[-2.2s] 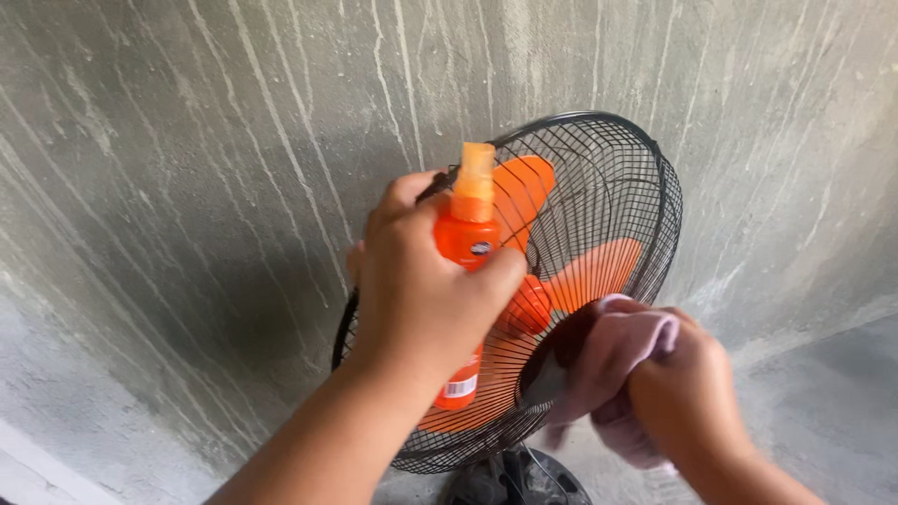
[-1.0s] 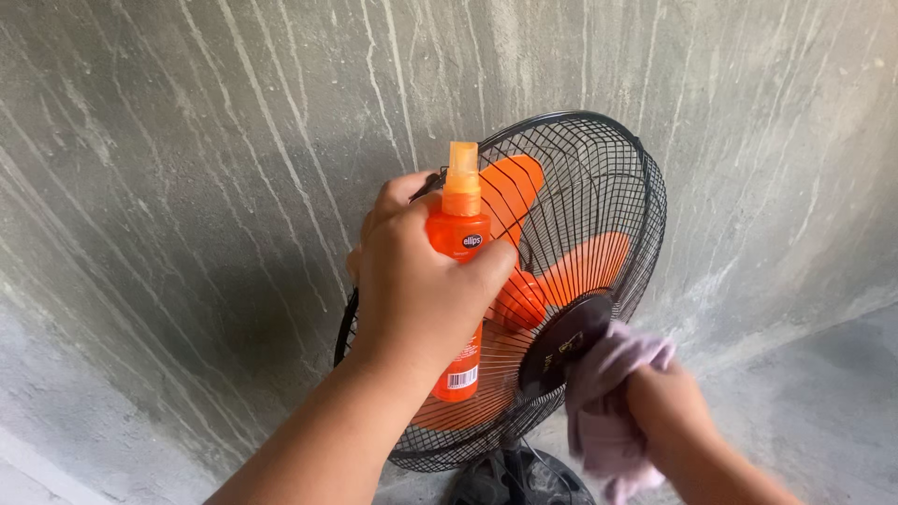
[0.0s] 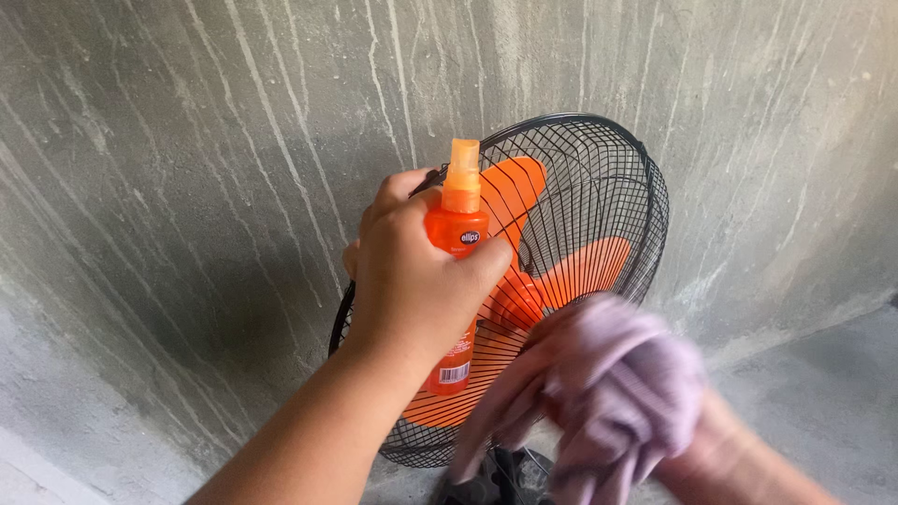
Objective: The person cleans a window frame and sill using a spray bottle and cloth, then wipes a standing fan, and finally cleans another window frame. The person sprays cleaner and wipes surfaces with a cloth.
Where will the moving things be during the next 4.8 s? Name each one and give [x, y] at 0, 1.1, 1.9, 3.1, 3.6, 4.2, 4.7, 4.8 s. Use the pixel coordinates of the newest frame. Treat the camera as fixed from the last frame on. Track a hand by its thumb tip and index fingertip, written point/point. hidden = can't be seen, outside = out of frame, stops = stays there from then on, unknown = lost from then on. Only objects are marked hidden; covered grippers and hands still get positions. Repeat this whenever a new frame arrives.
orange spray bottle: [456, 272] [444, 255] [417, 298] [387, 308] [392, 303] [402, 274] [406, 296] [400, 299]
lilac cloth: [606, 393] [593, 339] [620, 133] [667, 287] [610, 374] [567, 379] [603, 363] [552, 413]
black standing fan with orange blades: [512, 292] [521, 282] [493, 279] [493, 257] [522, 245] [519, 261] [521, 274] [523, 273]
left hand: [500, 242]/[474, 212] [485, 222]/[470, 184] [453, 273]/[441, 231] [416, 280]/[398, 240] [422, 276]/[408, 252] [433, 240]/[396, 192] [433, 264]/[401, 206] [428, 263]/[403, 214]
right hand: [553, 352]/[530, 364] [592, 279]/[567, 291] [623, 115]/[620, 114] [645, 184]/[628, 199] [653, 229]/[651, 236] [583, 326]/[564, 323] [529, 328]/[509, 332] [508, 345]/[489, 352]

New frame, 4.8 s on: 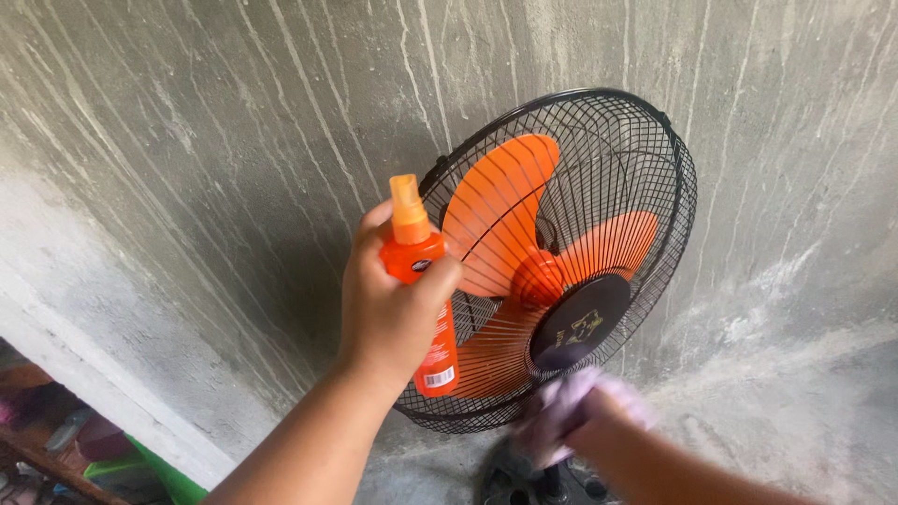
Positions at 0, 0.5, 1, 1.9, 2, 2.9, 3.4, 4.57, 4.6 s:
orange spray bottle: [422, 290] [346, 272] [359, 263] [527, 138] [595, 132] hidden hidden outside outside
lilac cloth: [572, 410] [428, 422] [449, 224] [494, 204] [533, 165] [680, 317] [702, 339] [753, 349] [758, 352]
black standing fan with orange blades: [542, 267] [499, 254] [499, 254] [499, 254] [499, 254] outside outside outside outside
left hand: [450, 256]/[427, 208] [357, 239]/[370, 220] [361, 219]/[415, 199] outside/[543, 6] outside/[578, 13] [797, 235]/[847, 236] [740, 252]/[764, 238] [834, 240]/[806, 217] [840, 244]/[812, 217]
right hand: [529, 340]/[511, 346] [390, 390]/[381, 419] [440, 152]/[414, 176] [483, 149]/[546, 76] [558, 141]/[595, 60] unknown

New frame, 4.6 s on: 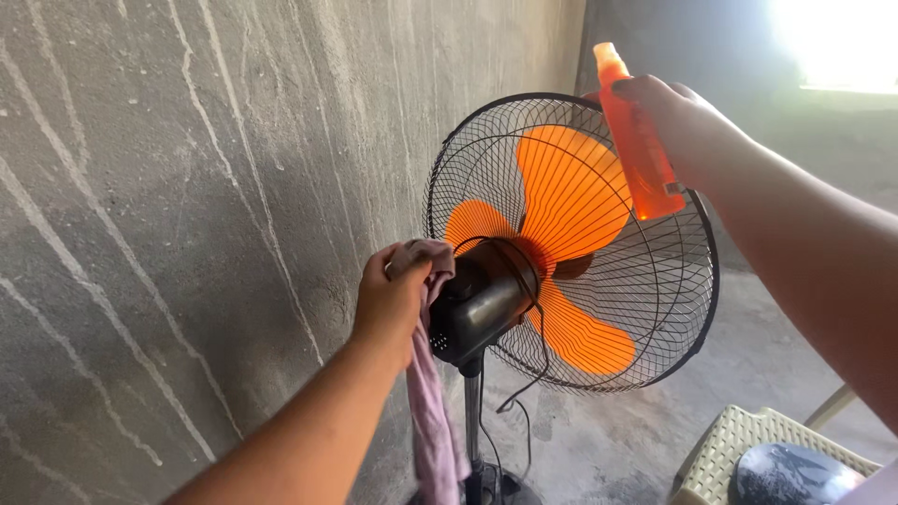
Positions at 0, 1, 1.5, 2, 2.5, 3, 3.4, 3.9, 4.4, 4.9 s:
orange spray bottle: [637, 139] [712, 174] [747, 200] [752, 198] [747, 199] [745, 199] [744, 196] [745, 199] [735, 200] [528, 265]
lilac cloth: [429, 351] [520, 312] [468, 322] [517, 282] [467, 307] [427, 125] [506, 242] [496, 251] [440, 279] [435, 271]
black standing fan with orange blades: [547, 252] [591, 274] [609, 280] [618, 275] [616, 277] [618, 277] [618, 274] [624, 275] [607, 273] [585, 281]
left hand: [428, 261]/[409, 249] [550, 309]/[535, 272] [556, 266]/[528, 273] [563, 331]/[549, 252] [489, 209]/[506, 228] [485, 67]/[494, 92] [538, 280]/[514, 252] [509, 277]/[478, 226] [456, 264]/[461, 260] [484, 285]/[478, 271]
right hand: [619, 88]/[597, 99] [715, 110]/[674, 130] [755, 122]/[709, 136] [750, 122]/[714, 133] [747, 125]/[712, 144] [743, 126]/[711, 144] [738, 126]/[705, 146] [740, 127]/[711, 147] [727, 126]/[700, 149] [518, 219]/[523, 238]

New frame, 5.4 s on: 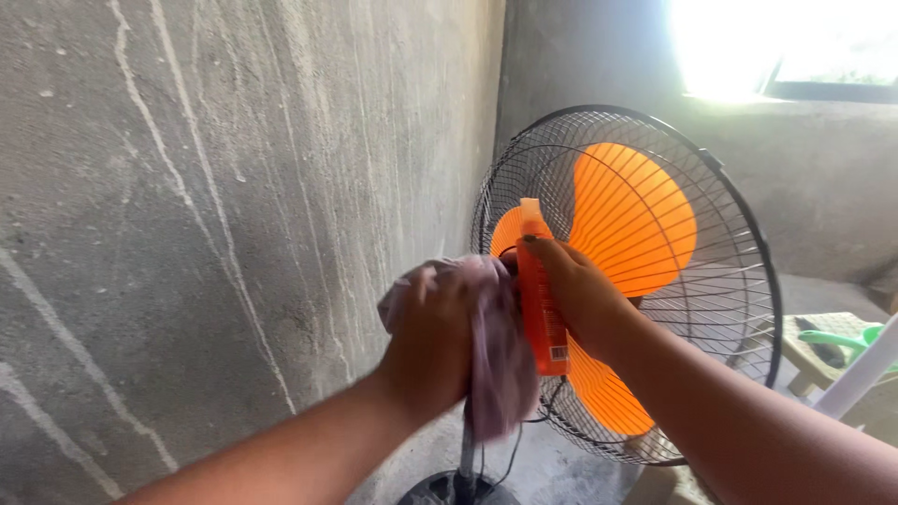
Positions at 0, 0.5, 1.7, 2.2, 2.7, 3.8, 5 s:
orange spray bottle: [542, 295] [540, 301] [592, 309] [595, 322] [599, 324] [746, 319] hidden
lilac cloth: [484, 330] [451, 324] [543, 404] [499, 381] [495, 251] [565, 125] hidden
left hand: [498, 341]/[504, 296] [474, 318]/[459, 298] [503, 320]/[540, 347] [465, 298]/[515, 312] [530, 303]/[501, 267] outside/[561, 7] outside
right hand: [534, 237]/[506, 260] [533, 243]/[508, 260] [584, 248]/[550, 264] [582, 260]/[562, 268] [590, 261]/[562, 275] [766, 230]/[678, 239] unknown

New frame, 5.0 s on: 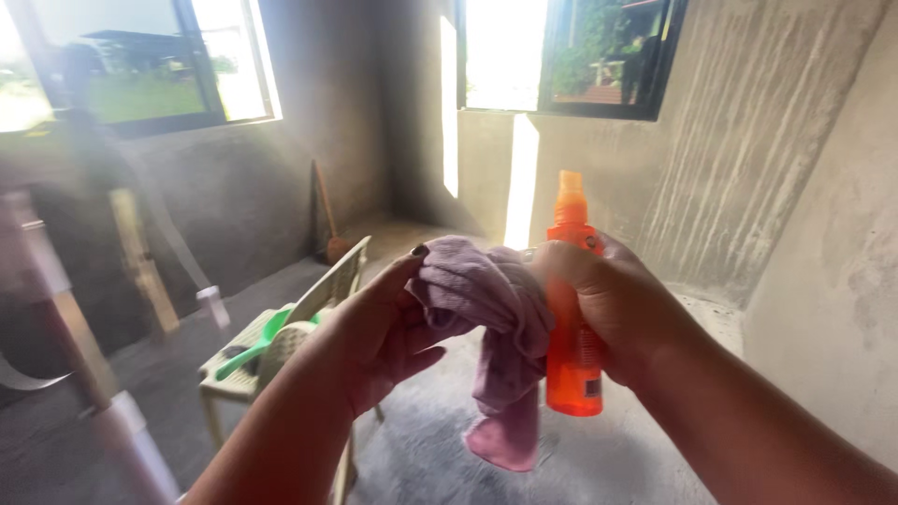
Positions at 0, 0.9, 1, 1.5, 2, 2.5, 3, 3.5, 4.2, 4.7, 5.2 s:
orange spray bottle: [572, 306] [538, 159] [516, 162] [411, 141] [322, 151] [286, 126] [254, 120] [239, 112] [210, 119] [207, 118] [192, 110]
lilac cloth: [491, 323] [512, 174] [488, 169] [406, 180] [341, 166] [267, 156] [233, 167] [199, 155] [141, 136] [66, 93] [62, 99]
left hand: [412, 256]/[443, 290] [482, 149]/[526, 156] [467, 145]/[506, 148] [388, 168]/[407, 163] [314, 160]/[323, 155] [252, 149]/[267, 145] [212, 158]/[216, 157] [181, 137]/[196, 149] [128, 122]/[128, 128] [77, 85]/[48, 85] [88, 105]/[45, 91]
right hand: [541, 255]/[534, 249] [522, 132]/[516, 140] [497, 134]/[488, 143] [394, 127]/[397, 122] [354, 115]/[349, 122] [281, 108]/[275, 115] [254, 88]/[253, 107] [237, 79]/[235, 96] [206, 91]/[206, 99] [202, 89]/[202, 99] [183, 79]/[182, 88]

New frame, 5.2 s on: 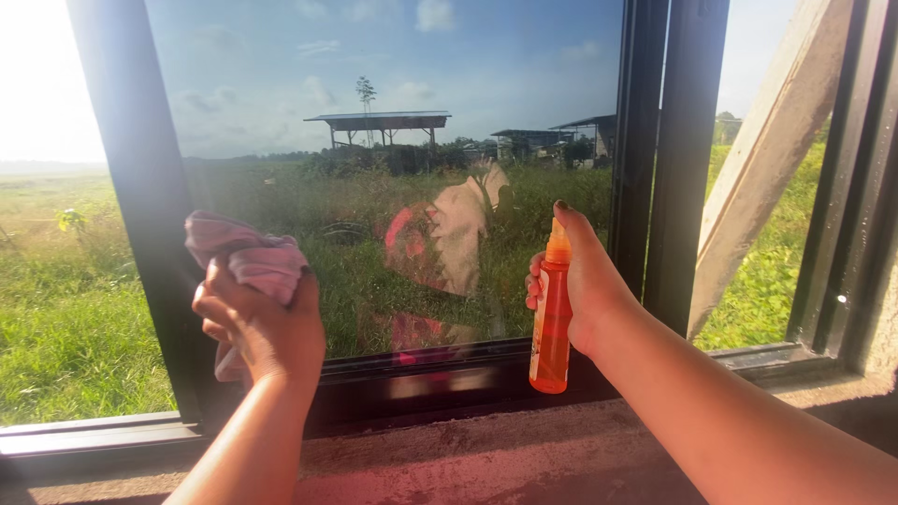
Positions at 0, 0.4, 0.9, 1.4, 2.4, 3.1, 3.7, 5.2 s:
orange spray bottle: [553, 311] [539, 296] [680, 335] [702, 370] [697, 391] [682, 387] [687, 392] [647, 385]
lilac cloth: [250, 274] [274, 275] [493, 323] [317, 369] [419, 371] [495, 356] [449, 365] [369, 389]
left hand: [310, 282]/[217, 258] [339, 283]/[244, 253] [548, 365]/[551, 307] [351, 413]/[372, 352] [442, 434]/[461, 399] [523, 400]/[554, 380] [464, 402]/[488, 392] [387, 435]/[405, 427]
right hand: [558, 209]/[544, 233] [545, 192]/[528, 233] [721, 221]/[681, 257] [742, 253]/[702, 300] [739, 278]/[707, 307] [723, 274]/[690, 306] [735, 281]/[697, 319] [684, 280]/[663, 307]

